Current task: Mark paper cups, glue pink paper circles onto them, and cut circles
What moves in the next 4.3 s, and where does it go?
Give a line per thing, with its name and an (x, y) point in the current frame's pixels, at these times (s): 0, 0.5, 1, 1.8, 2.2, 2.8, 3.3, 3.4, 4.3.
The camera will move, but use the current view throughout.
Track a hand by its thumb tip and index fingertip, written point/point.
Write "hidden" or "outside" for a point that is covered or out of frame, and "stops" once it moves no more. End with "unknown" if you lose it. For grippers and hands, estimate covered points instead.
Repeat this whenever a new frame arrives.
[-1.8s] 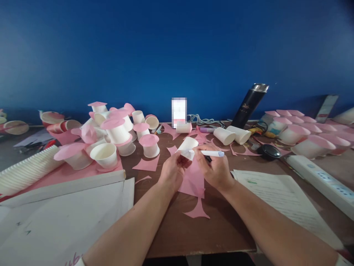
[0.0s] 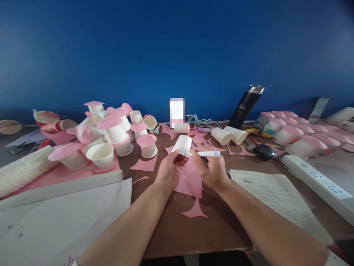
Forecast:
white marker pen with purple end: (206, 154) (205, 153) (204, 155) (213, 150) (208, 153) (212, 152) (208, 153) stops
right hand: (194, 153)/(190, 153) (193, 154)/(189, 154) (192, 153)/(189, 154) (201, 147)/(198, 145) (196, 152)/(192, 150) (199, 149)/(195, 147) (196, 151)/(191, 149) stops

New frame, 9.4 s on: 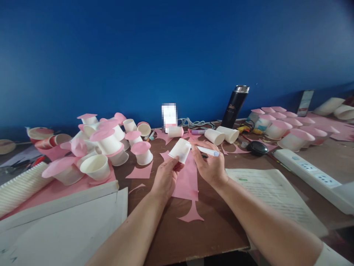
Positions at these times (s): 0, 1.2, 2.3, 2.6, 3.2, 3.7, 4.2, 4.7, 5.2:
white paper cup: (180, 150) (178, 150) (179, 150) (179, 151) (177, 148) (183, 151) (173, 156) stops
white marker pen with purple end: (206, 151) (204, 152) (203, 153) (203, 152) (206, 147) (203, 149) (204, 146) (200, 155) (199, 156)
left hand: (179, 156)/(178, 156) (175, 156)/(175, 154) (177, 155)/(177, 154) (175, 155)/(175, 154) (172, 155)/(171, 154) (178, 156)/(179, 154) (174, 154)/(172, 153) stops
right hand: (195, 147)/(190, 145) (193, 149)/(190, 147) (191, 150)/(187, 148) (191, 150)/(188, 148) (199, 144)/(196, 137) (194, 142)/(190, 142) (197, 145)/(194, 137) (189, 153)/(184, 147) (188, 154)/(183, 148)

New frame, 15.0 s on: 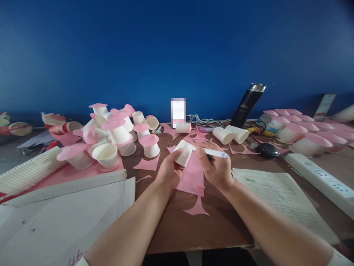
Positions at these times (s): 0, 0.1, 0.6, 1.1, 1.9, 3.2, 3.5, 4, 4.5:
white paper cup: (183, 152) (183, 152) (181, 152) (181, 151) (183, 149) (182, 149) (182, 149) (180, 147) (179, 144)
left hand: (182, 149)/(180, 147) (183, 149)/(181, 147) (179, 148)/(177, 148) (180, 148)/(177, 147) (193, 153)/(190, 150) (191, 151)/(188, 148) (191, 152)/(188, 148) (189, 151)/(187, 148) (187, 157)/(186, 157)
right hand: (199, 150)/(194, 145) (198, 149)/(194, 145) (198, 149)/(193, 146) (203, 147)/(197, 143) (202, 148)/(196, 144) (203, 146)/(198, 144) (201, 148)/(196, 145) (205, 147)/(200, 141) (203, 147)/(200, 137)

